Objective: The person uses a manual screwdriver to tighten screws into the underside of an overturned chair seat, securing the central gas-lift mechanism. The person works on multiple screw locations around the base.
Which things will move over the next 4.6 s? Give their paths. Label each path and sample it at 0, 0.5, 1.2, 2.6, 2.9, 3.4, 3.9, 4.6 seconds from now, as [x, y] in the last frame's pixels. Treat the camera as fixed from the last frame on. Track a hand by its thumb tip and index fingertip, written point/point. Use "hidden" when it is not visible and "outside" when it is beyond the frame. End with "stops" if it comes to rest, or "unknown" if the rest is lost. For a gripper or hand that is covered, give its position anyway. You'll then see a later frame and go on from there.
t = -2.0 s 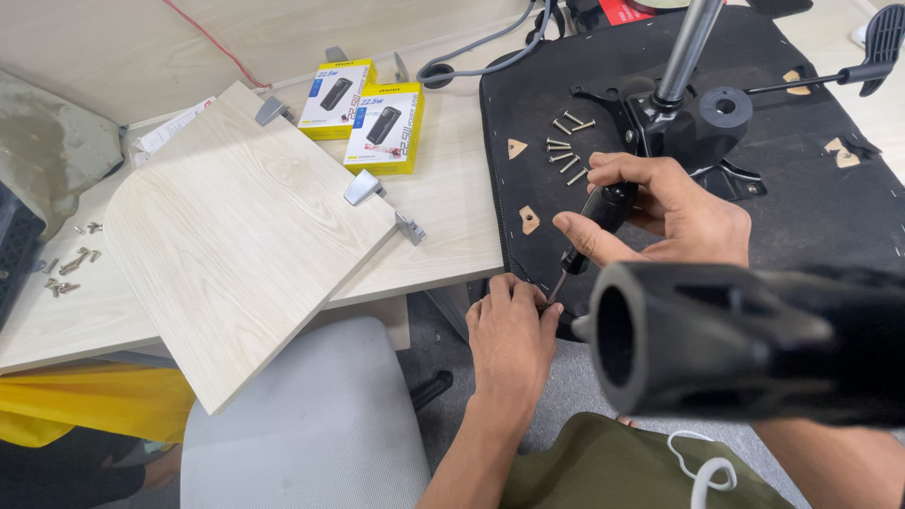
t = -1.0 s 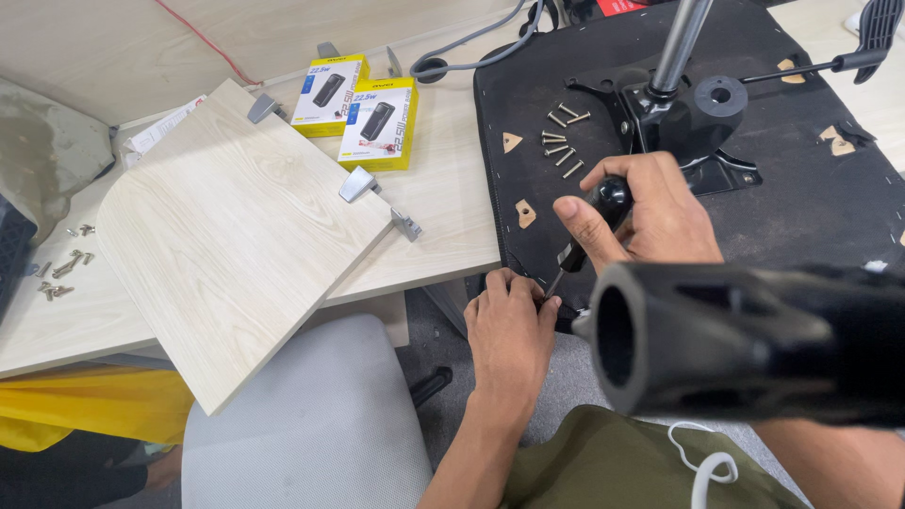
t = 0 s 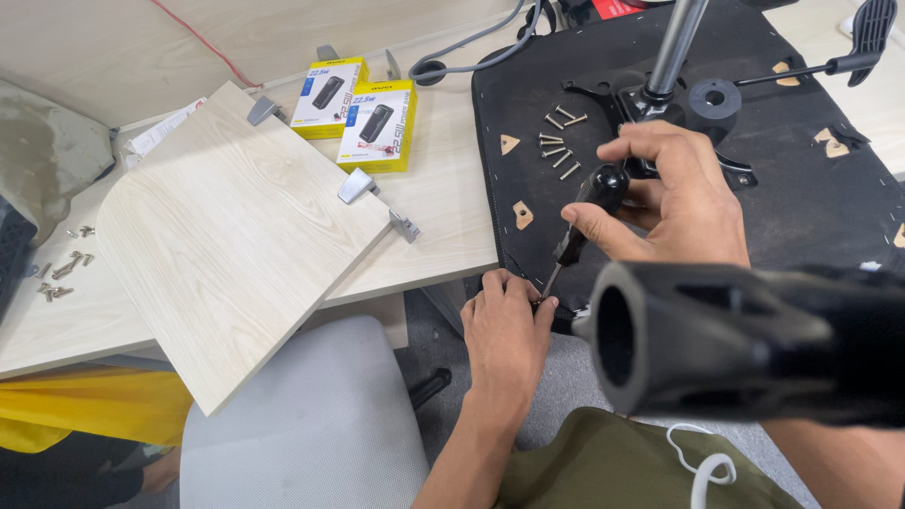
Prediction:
right hand: [575, 209]/[612, 149] [579, 199]/[602, 161] [594, 193]/[606, 160] [576, 204]/[594, 155] [587, 205]/[595, 153] [584, 207]/[590, 148] [574, 212]/[585, 156] [575, 206]/[614, 169]

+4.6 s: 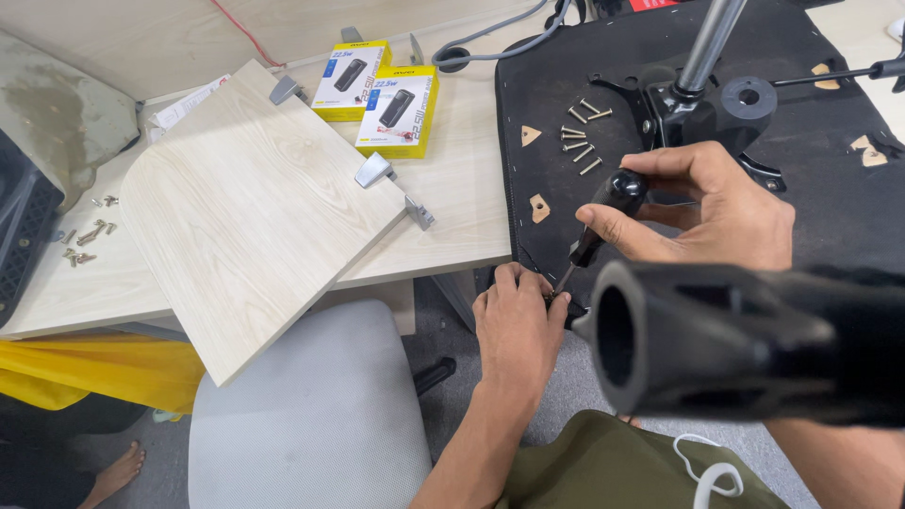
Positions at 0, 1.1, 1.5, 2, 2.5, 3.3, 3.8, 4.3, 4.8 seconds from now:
right hand: [594, 202]/[638, 166] [620, 217]/[617, 171] [599, 200]/[632, 181] [616, 209]/[634, 151] [580, 212]/[600, 161] [589, 204]/[626, 163] [581, 219]/[611, 163] [589, 221]/[609, 150] [566, 219]/[603, 155]

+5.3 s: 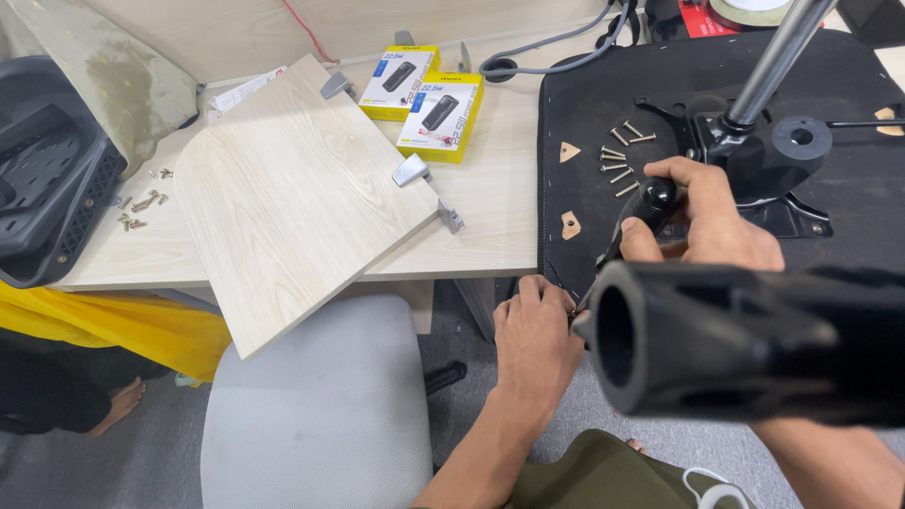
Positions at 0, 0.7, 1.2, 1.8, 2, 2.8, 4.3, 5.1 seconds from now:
black-handled screwdriver: [624, 238] [628, 242] [627, 246] [620, 242] [628, 238] [634, 245] stops
right hand: [626, 232]/[663, 167] [607, 231]/[626, 191] [637, 231]/[669, 171] [631, 217]/[643, 167] [619, 225]/[644, 175] [611, 236]/[643, 187] [626, 245]/[674, 160] [624, 233]/[663, 159]

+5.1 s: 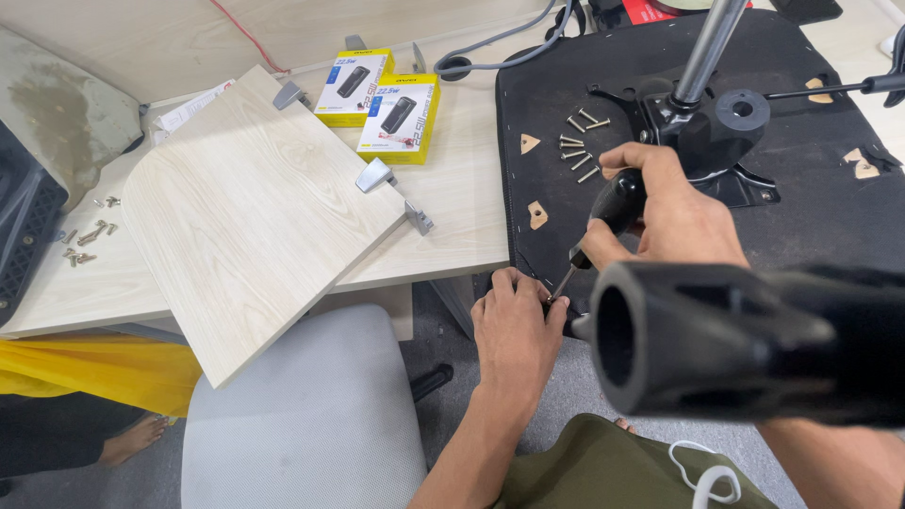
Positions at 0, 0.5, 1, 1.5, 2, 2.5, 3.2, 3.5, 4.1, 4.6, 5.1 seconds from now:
right hand: [583, 218]/[612, 144] [585, 218]/[608, 152] [575, 218]/[606, 155] [598, 218]/[608, 167] [600, 217]/[610, 153] [585, 207]/[610, 169] [574, 226]/[586, 170] [584, 223]/[607, 145] [575, 220]/[608, 150] [582, 221]/[608, 159] [591, 219]/[612, 153]

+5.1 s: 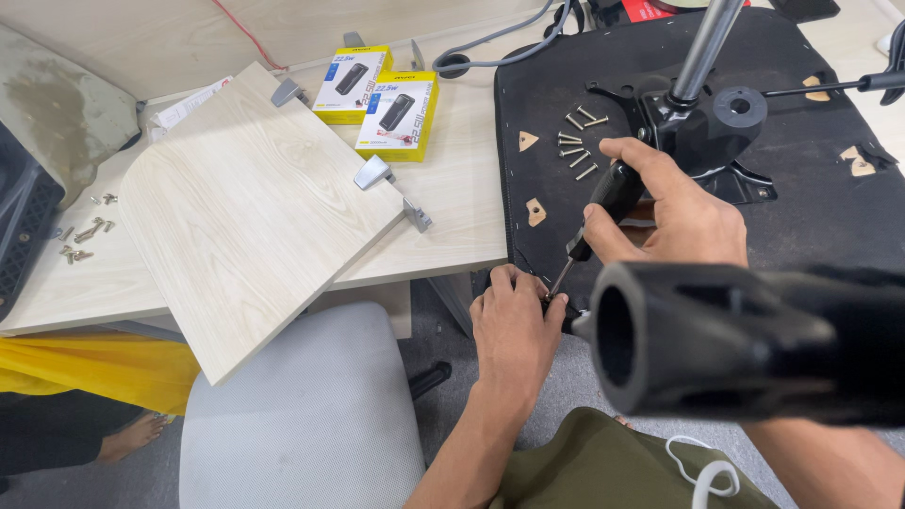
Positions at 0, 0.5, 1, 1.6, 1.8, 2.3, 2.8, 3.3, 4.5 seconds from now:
right hand: [589, 213]/[609, 147] [562, 219]/[574, 155] [571, 219]/[613, 158] [573, 220]/[597, 163] [564, 216]/[593, 153] [587, 223]/[610, 158] [580, 209]/[600, 148] [566, 221]/[584, 171] [571, 225]/[597, 161]

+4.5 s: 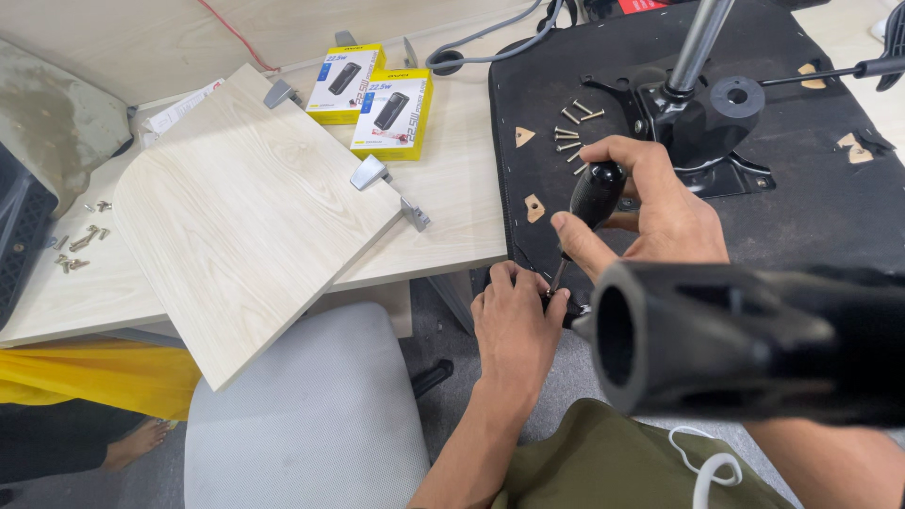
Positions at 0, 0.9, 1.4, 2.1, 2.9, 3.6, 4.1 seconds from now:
right hand: [567, 220]/[592, 155] [561, 208]/[572, 172] [575, 215]/[591, 150] [578, 223]/[585, 166] [578, 207]/[596, 135] [588, 214]/[599, 158] [573, 209]/[597, 142]

